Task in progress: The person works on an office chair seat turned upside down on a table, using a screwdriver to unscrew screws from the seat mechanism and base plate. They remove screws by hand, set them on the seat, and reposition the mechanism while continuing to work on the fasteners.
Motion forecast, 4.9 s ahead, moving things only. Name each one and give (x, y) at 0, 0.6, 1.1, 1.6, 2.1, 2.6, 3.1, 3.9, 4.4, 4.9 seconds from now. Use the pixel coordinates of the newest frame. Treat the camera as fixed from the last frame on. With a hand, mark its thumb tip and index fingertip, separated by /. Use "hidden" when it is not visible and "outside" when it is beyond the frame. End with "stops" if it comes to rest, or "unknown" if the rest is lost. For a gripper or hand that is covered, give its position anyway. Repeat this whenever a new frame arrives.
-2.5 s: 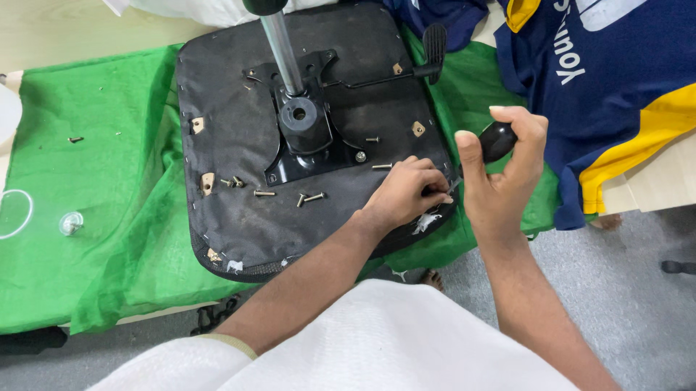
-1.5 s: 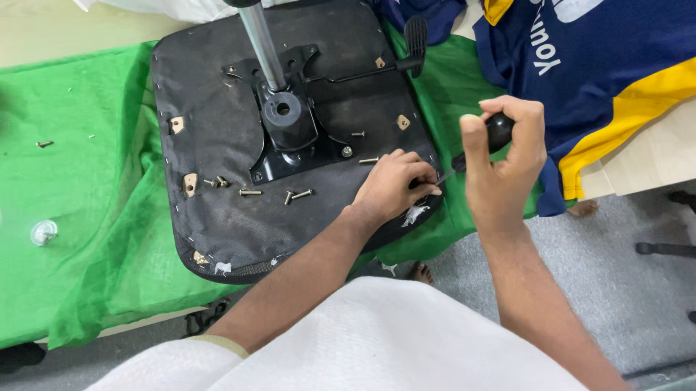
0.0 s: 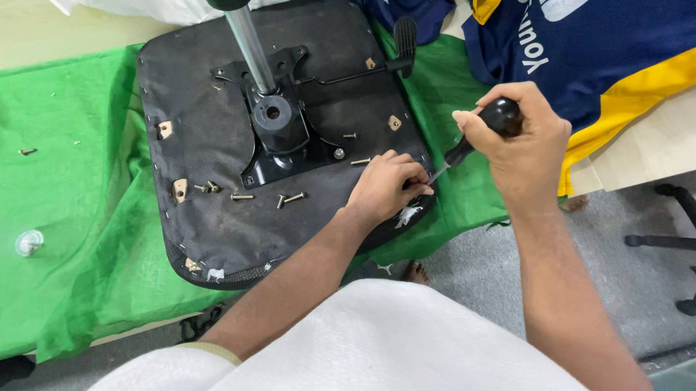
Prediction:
black-handled screwdriver: (470, 143) (474, 153) (455, 165) (468, 161) (484, 146) (412, 151) (389, 164) (364, 161) (321, 139) (323, 138)
left hand: (430, 193)/(423, 185) (433, 195)/(423, 185) (434, 196)/(418, 189) (433, 196)/(420, 189) (427, 196)/(422, 188) (353, 180)/(343, 150) (295, 190)/(289, 175) (254, 179)/(242, 164) (244, 169)/(245, 161) (239, 170)/(246, 159)
right hand: (460, 113)/(482, 101) (475, 107)/(494, 119) (435, 152)/(458, 128) (458, 132)/(481, 120) (479, 111)/(532, 92) (419, 103)/(436, 96) (382, 121)/(401, 104) (337, 120)/(355, 91) (261, 137)/(265, 93) (265, 133)/(270, 93)

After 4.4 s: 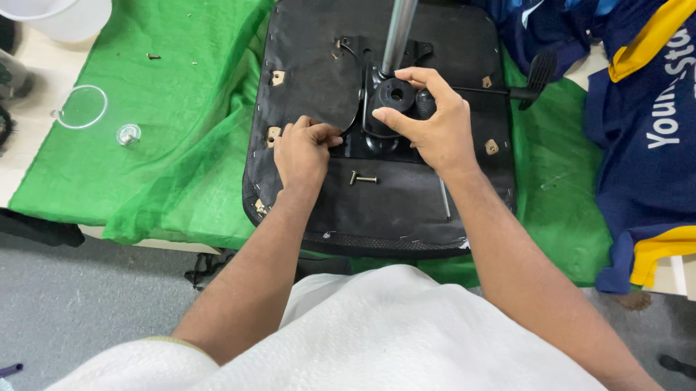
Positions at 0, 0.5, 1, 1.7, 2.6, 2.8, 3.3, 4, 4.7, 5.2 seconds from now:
black-handled screwdriver: (432, 136) (431, 136) (433, 137) (422, 126) (402, 121) (398, 122) (395, 123) (399, 122) (361, 84) (361, 88)
metal screw: hidden hidden hidden (326, 141) (347, 134) (346, 135) hidden hidden (339, 143) (342, 142)
left hand: (333, 138)/(337, 132) (328, 137)/(338, 130) (326, 140)/(336, 130) (323, 138)/(318, 136) (345, 144)/(337, 128) (351, 141)/(339, 130) (348, 137)/(342, 134) (332, 141)/(337, 128) (344, 144)/(333, 134) (345, 145)/(338, 135)
right hand: (377, 114)/(398, 75) (379, 111)/(400, 76) (381, 110)/(400, 74) (414, 96)/(443, 53) (395, 96)/(422, 46) (391, 98)/(418, 48) (383, 106)/(410, 67) (388, 107)/(422, 62) (345, 83)/(371, 12) (337, 91)/(364, 16)

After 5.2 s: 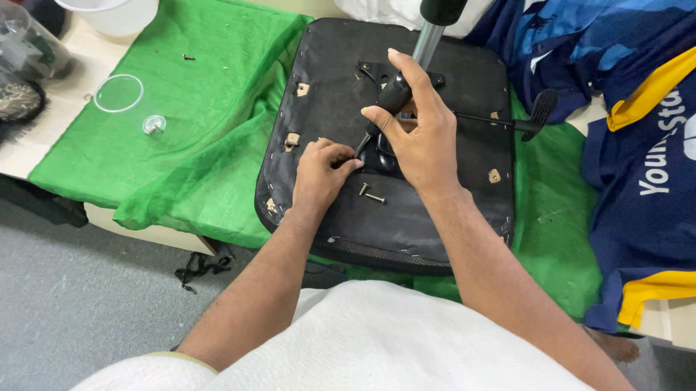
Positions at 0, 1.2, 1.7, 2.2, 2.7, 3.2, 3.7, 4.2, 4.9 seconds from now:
black-handled screwdriver: (383, 113) (353, 108) (351, 124) (343, 118) (344, 112) (335, 118) (354, 98) (348, 101) (350, 103)
right hand: (360, 113)/(393, 51) (335, 118)/(341, 68) (317, 120)/(322, 84) (312, 126)/(313, 76) (318, 121)/(322, 80) (311, 130)/(304, 81) (331, 101)/(337, 58) (330, 107)/(328, 59) (319, 109)/(331, 51)

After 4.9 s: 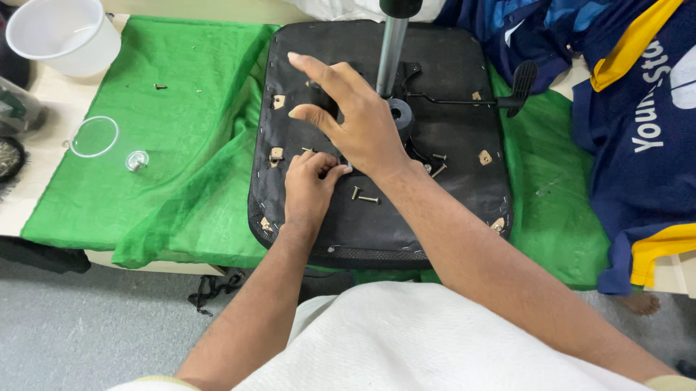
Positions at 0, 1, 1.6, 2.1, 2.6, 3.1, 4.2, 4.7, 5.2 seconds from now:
black-handled screwdriver: (324, 106) (326, 108) (340, 96) (345, 94) (344, 103) (343, 121) hidden (327, 97) (329, 101)
right hand: (294, 117)/(296, 57) (285, 121)/(293, 84) (314, 102)/(319, 68) (331, 90)/(330, 61) (327, 103)/(322, 61) (315, 112)/(303, 71) (316, 112)/(307, 59) (318, 104)/(313, 59) (314, 104)/(314, 64)

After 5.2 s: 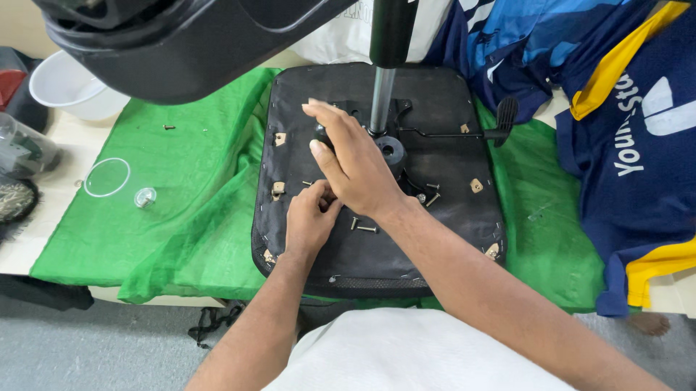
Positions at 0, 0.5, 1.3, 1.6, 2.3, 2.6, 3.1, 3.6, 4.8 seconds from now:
black-handled screwdriver: (324, 139) (322, 140) (299, 132) (319, 143) (328, 137) (329, 132) (329, 137) (332, 137) (341, 142)
right hand: (311, 142)/(310, 107) (293, 143)/(312, 122) (287, 134)/(287, 103) (293, 140)/(306, 124) (297, 138)/(317, 128) (312, 125)/(309, 102) (300, 137)/(318, 112) (300, 138)/(320, 118) (307, 127)/(337, 106)

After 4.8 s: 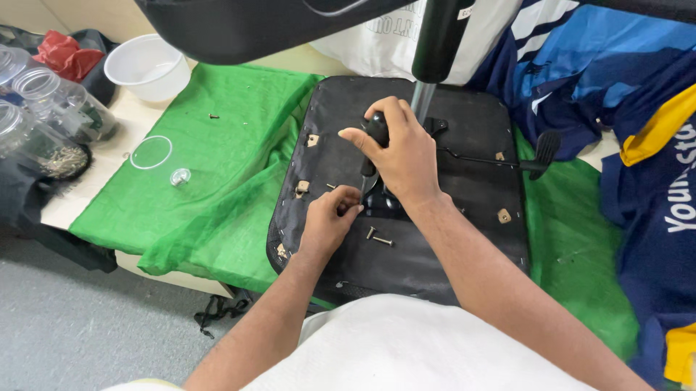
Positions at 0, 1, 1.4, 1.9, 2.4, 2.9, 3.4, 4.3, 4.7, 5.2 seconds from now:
black-handled screwdriver: (372, 152) (445, 193) (424, 180) (363, 165) (318, 152) (315, 156) (314, 156) (286, 151) (338, 166) (362, 166)
left hand: (359, 207)/(358, 195) (313, 194)/(307, 184) (305, 184)/(299, 186) (312, 190)/(315, 182) (312, 198)/(313, 188) (319, 201)/(317, 189) (317, 199)/(316, 190) (317, 199)/(317, 190) (321, 180)/(327, 176) (354, 184)/(354, 179)
right hand: (342, 133)/(373, 118) (440, 144)/(448, 145) (401, 141)/(416, 134) (361, 117)/(372, 121) (317, 118)/(337, 108) (308, 134)/(329, 119) (306, 144)/(332, 117) (282, 130)/(294, 110) (340, 133)/(362, 134) (378, 117)/(394, 132)

